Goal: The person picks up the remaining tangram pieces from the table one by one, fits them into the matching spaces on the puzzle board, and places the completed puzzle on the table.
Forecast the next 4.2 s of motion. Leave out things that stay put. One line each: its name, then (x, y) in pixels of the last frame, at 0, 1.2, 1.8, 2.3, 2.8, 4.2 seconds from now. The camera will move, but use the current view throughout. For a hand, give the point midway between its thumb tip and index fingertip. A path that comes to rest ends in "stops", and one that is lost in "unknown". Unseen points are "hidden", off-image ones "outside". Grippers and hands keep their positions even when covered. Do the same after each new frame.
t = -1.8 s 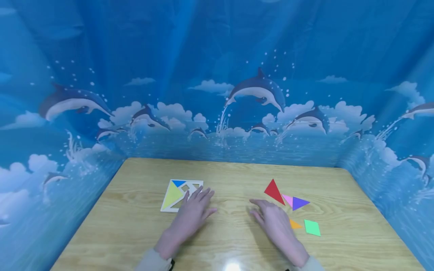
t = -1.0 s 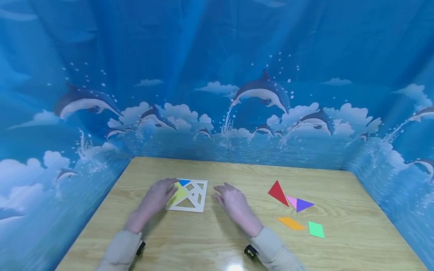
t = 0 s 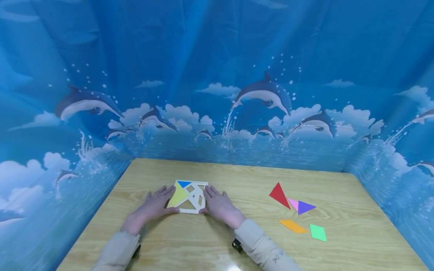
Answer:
white tangram board with yellow and blue pieces: (189, 196) (192, 199) (194, 200) (196, 201) (199, 202) (206, 205)

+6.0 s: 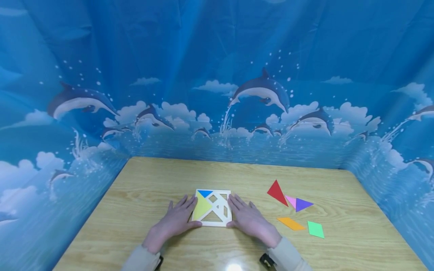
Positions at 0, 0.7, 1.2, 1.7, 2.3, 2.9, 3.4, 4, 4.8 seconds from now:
white tangram board with yellow and blue pieces: (213, 208) (217, 209) (219, 209) (222, 209) (226, 209) (230, 211) (233, 212) (237, 213) hidden

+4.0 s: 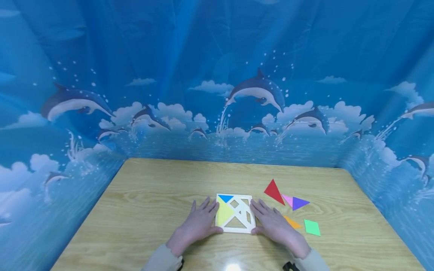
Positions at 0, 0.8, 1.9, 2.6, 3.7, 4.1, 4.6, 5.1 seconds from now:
large red triangle piece: (273, 191) (273, 191) (273, 191) (273, 191) (270, 186) (270, 188) (265, 187) (262, 194)

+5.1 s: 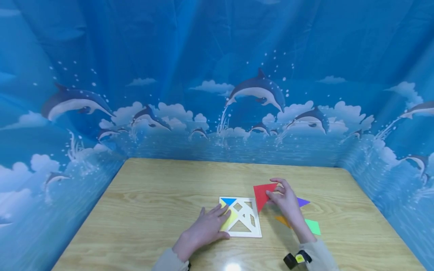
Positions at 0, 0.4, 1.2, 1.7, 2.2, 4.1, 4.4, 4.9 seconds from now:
large red triangle piece: (262, 193) (258, 195) (249, 206) (243, 213) (239, 224) (239, 227) stops
right hand: (268, 186) (265, 190) (253, 205) (248, 212) (245, 223) (241, 224) (243, 219) (256, 208)

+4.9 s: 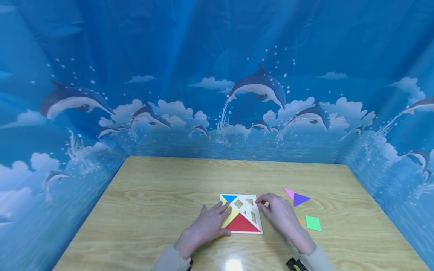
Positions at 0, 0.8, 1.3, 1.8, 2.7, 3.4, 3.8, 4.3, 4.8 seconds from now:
orange parallelogram piece: (300, 222) (287, 217) (284, 215) (269, 207) (254, 211) (254, 215) stops
right hand: (257, 205) (284, 218) (280, 212) (263, 199) (250, 204) (251, 209) stops

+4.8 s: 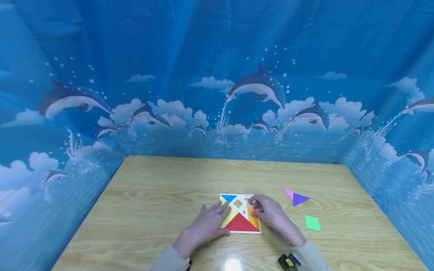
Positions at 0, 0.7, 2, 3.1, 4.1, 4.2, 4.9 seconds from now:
green square piece: (312, 223) (312, 223) (312, 222) (295, 212) (252, 196) (250, 195) (240, 200)
right hand: (249, 209) (255, 196) (309, 221) (292, 209) (253, 192) (251, 191) (239, 197)

